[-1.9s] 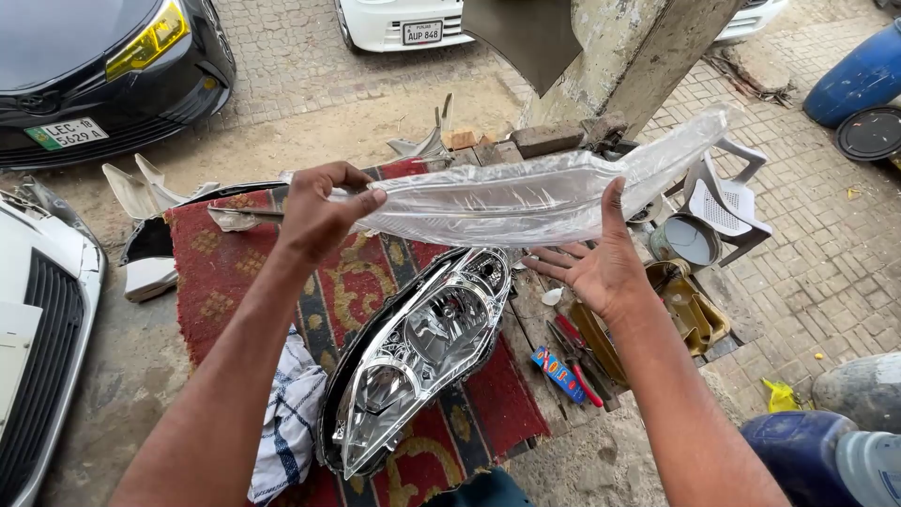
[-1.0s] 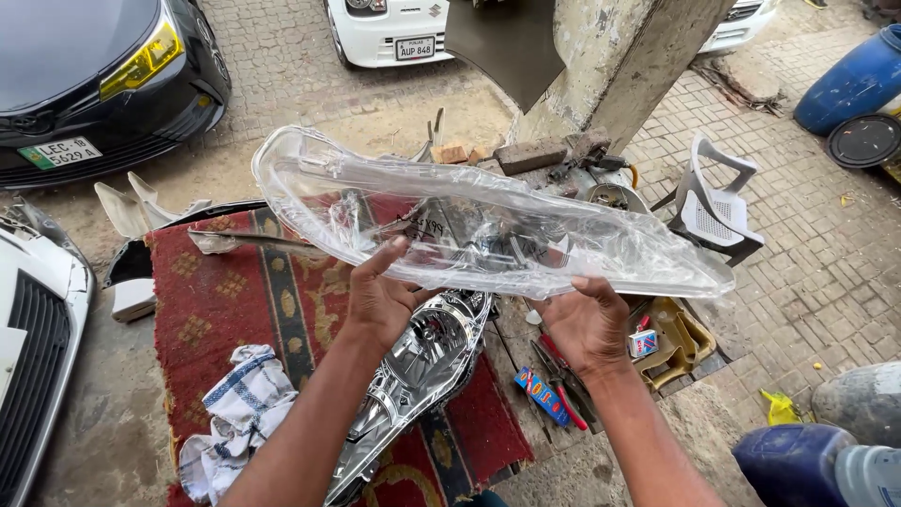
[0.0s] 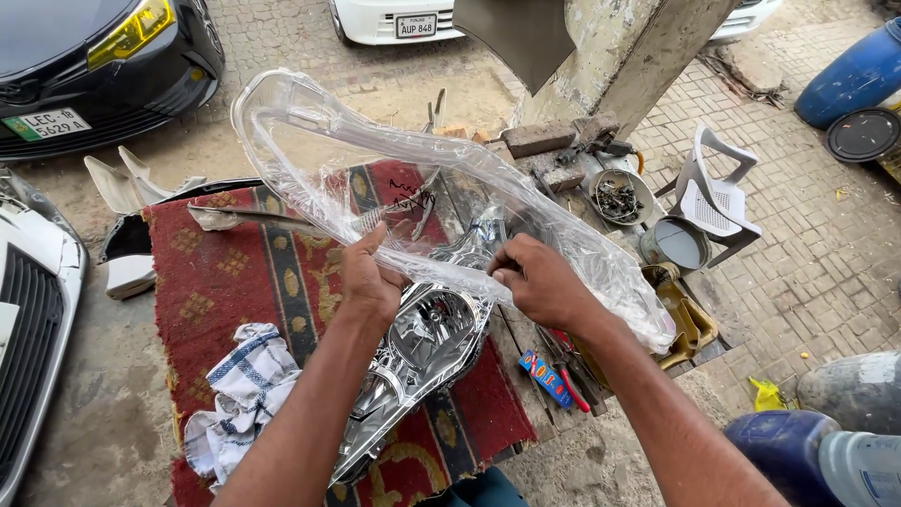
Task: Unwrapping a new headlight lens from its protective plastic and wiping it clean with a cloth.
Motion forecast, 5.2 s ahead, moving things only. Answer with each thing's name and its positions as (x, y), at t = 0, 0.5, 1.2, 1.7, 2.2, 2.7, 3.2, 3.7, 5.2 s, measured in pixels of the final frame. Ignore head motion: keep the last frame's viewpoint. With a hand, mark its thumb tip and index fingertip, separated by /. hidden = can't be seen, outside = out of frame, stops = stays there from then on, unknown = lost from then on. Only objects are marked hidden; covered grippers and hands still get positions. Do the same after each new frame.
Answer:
clear headlight lens: (439, 208) (437, 214) (419, 203) (388, 198) (378, 183) (388, 199) (386, 207) (381, 218) (384, 215)
clear plastic wrap: (439, 208) (437, 214) (419, 203) (395, 199) (389, 186) (392, 199) (389, 207) (385, 218) (398, 222)
left hand: (370, 237)/(384, 233) (401, 245)/(385, 244) (366, 241)/(337, 245) (366, 233)/(325, 232) (379, 231)/(330, 231) (378, 237)/(342, 237) (371, 250)/(342, 249) (336, 248)/(314, 256) (348, 249)/(318, 253)
right hand: (495, 273)/(492, 271) (500, 289)/(504, 286) (532, 305)/(544, 302) (563, 290)/(563, 288) (552, 299)/(560, 313) (617, 285)/(612, 298) (601, 277)/(606, 270) (581, 298)/(581, 291) (580, 300)/(583, 290)

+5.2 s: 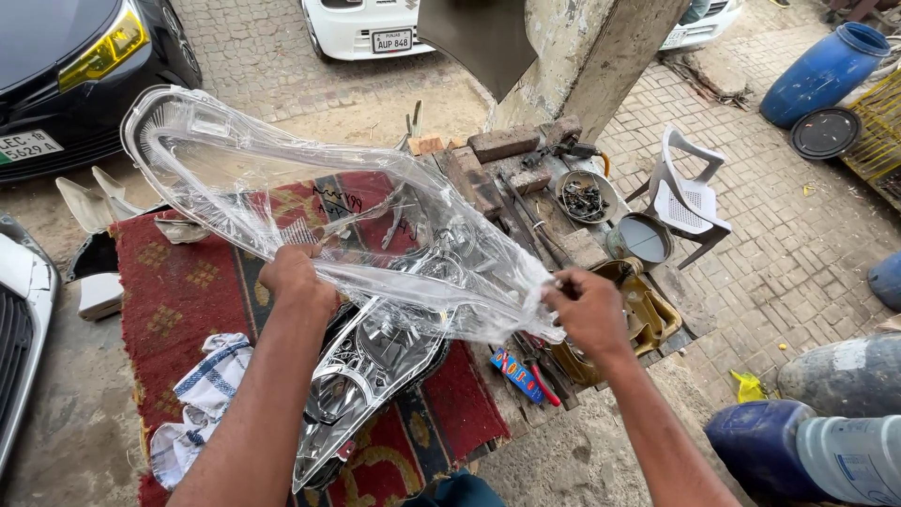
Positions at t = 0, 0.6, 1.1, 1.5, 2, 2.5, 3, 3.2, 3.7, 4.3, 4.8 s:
clear headlight lens: (349, 218) (355, 220) (324, 207) (359, 217) (413, 243) (433, 265) (453, 294) (455, 295) (464, 311) (486, 304) (511, 307)
clear plastic wrap: (363, 225) (374, 230) (347, 221) (382, 246) (424, 293) (440, 315) (454, 337) (459, 338) (474, 337) (470, 336) (486, 324)
left hand: (316, 254)/(287, 260) (314, 246)/(295, 250) (309, 247)/(290, 254) (318, 246)/(304, 254) (345, 227)/(325, 235) (388, 269)/(359, 242) (397, 284)/(375, 264) (399, 264)/(357, 248) (373, 245)/(359, 239) (324, 205)/(324, 229) (348, 204)/(355, 232)
right hand: (542, 293)/(545, 283) (568, 302)/(570, 291) (548, 329)/(538, 321) (567, 249)/(577, 229) (504, 274)/(511, 247) (509, 265)/(513, 262) (501, 272)/(494, 283) (523, 303)/(525, 294) (535, 318)/(542, 305) (566, 323)/(564, 312) (577, 326)/(573, 320)

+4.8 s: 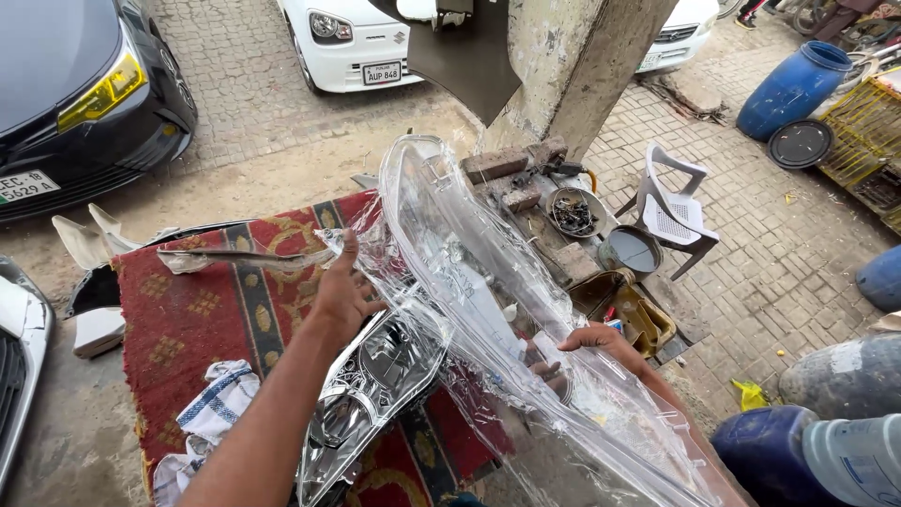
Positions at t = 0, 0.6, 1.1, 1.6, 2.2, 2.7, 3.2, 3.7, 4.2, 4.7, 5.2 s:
clear headlight lens: (510, 321) (469, 330) (463, 325) (461, 330) (440, 330) (458, 348) (442, 319) (439, 312) (430, 297) (422, 293) (418, 301)
clear plastic wrap: (486, 338) (465, 351) (470, 345) (473, 351) (458, 338) (485, 340) (459, 324) (440, 332) (427, 318) (430, 292) (435, 288)
left hand: (349, 226)/(355, 254) (408, 296)/(394, 283) (414, 298)/(408, 296) (403, 310)/(419, 293) (399, 305)/(392, 293) (415, 320)/(415, 314) (376, 292)/(359, 286) (346, 280)/(345, 282) (344, 240)/(353, 260) (355, 256)/(368, 253) (363, 261)/(367, 260)
right hand: (575, 336)/(571, 331) (523, 283)/(562, 271) (525, 239)/(521, 250) (486, 225)/(487, 231) (492, 263)/(506, 265) (499, 203)/(505, 203) (499, 250)/(510, 266) (534, 275)/(529, 298) (506, 311)/(487, 319) (482, 278)/(481, 288) (474, 298)/(485, 291)

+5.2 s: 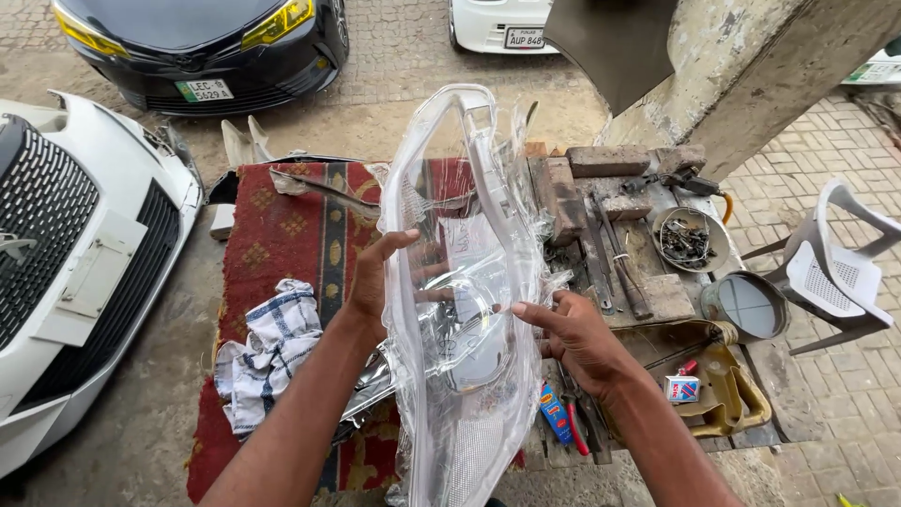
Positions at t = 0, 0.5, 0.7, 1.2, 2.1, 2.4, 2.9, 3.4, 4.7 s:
clear headlight lens: (458, 289) (438, 295) (429, 297) (432, 294) (470, 302) (477, 297) (487, 273) (470, 280) (334, 238)
clear plastic wrap: (479, 282) (465, 285) (459, 289) (455, 282) (493, 289) (499, 282) (504, 263) (495, 266) (367, 225)
white cloth with blue stripes: (268, 352) (268, 352) (268, 352) (268, 352) (268, 352) (268, 352) (268, 352) (268, 352) (252, 370)
left hand: (412, 233)/(424, 231) (388, 246)/(411, 232) (385, 250)/(408, 241) (387, 255)/(407, 239) (407, 215)/(433, 226) (438, 248)/(430, 233) (442, 256)/(443, 242) (426, 243)/(431, 227) (278, 176)/(296, 181)
right hand: (512, 306)/(533, 300) (492, 314)/(523, 307) (476, 313)/(511, 302) (480, 311)/(509, 311) (525, 309)/(548, 306) (540, 285)/(559, 301) (549, 297)/(562, 297) (586, 264)/(572, 286) (433, 260)/(431, 257)

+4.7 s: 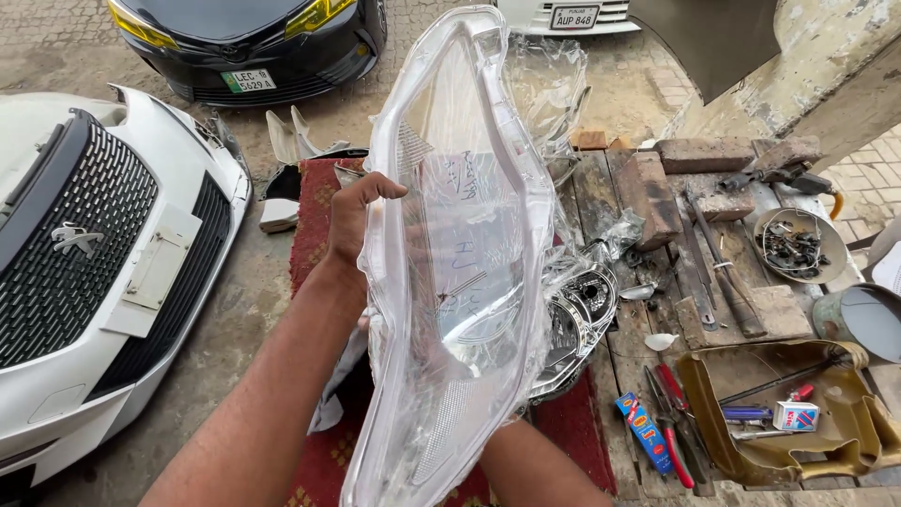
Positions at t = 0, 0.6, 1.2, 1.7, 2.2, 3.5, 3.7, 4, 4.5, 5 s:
clear headlight lens: (453, 261) (442, 228) (461, 246) (473, 255) (469, 242) (437, 248) (425, 246) (423, 251) (416, 236) (436, 244)
clear plastic wrap: (490, 246) (488, 212) (504, 231) (514, 240) (516, 233) (482, 243) (471, 241) (467, 248) (460, 232) (481, 243)
white cloth with blue stripes: (338, 387) (536, 256) (592, 262) (602, 271) (700, 261) (653, 301) (580, 318) (583, 323) (617, 301) (605, 334)
left hand: (399, 192)/(410, 195) (368, 174)/(383, 170) (409, 219)/(407, 201) (415, 226)/(409, 202) (408, 206)/(403, 191) (377, 205)/(375, 193) (369, 203)/(367, 191) (371, 205)/(370, 196) (355, 187)/(354, 182) (377, 204)/(375, 192)
right hand: (534, 276)/(526, 271) (584, 248)/(587, 252) (661, 248)/(660, 264) (666, 269)/(655, 266) (661, 216)/(684, 247) (720, 215)/(684, 210) (657, 304)/(656, 305) (557, 307)/(593, 276) (676, 225)/(664, 226) (657, 312)/(662, 321)

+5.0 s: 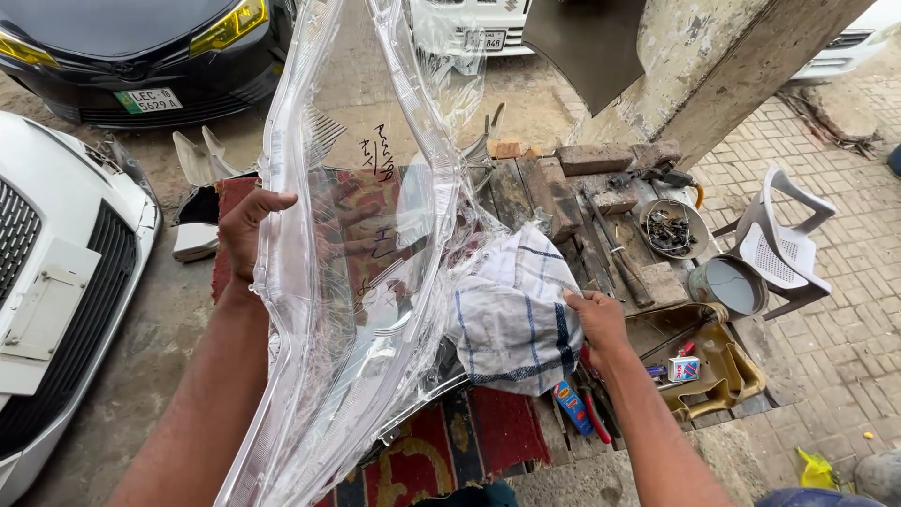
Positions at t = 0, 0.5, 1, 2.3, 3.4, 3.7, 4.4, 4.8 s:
clear headlight lens: (355, 246) (366, 248) (368, 239) (375, 257) (406, 257) (413, 254) (434, 258) (475, 292)
clear plastic wrap: (397, 242) (409, 242) (411, 232) (412, 250) (426, 249) (431, 245) (439, 250) (476, 269)
white cloth with blue stripes: (514, 313) (498, 323) (522, 278) (548, 276) (571, 284) (583, 304) (656, 269) (531, 321)
left hand: (291, 212)/(289, 201) (302, 209)/(303, 199) (307, 202)/(372, 179) (303, 219)/(368, 189) (348, 227)/(377, 185) (369, 225)/(371, 204) (394, 254)/(384, 177) (454, 288)/(445, 233)
right hand: (559, 291)/(564, 299) (546, 283)/(545, 292) (551, 256)/(544, 235) (626, 237)/(615, 233) (660, 251)/(634, 252) (653, 269)/(663, 281) (713, 238)/(701, 213) (453, 262)/(458, 251)

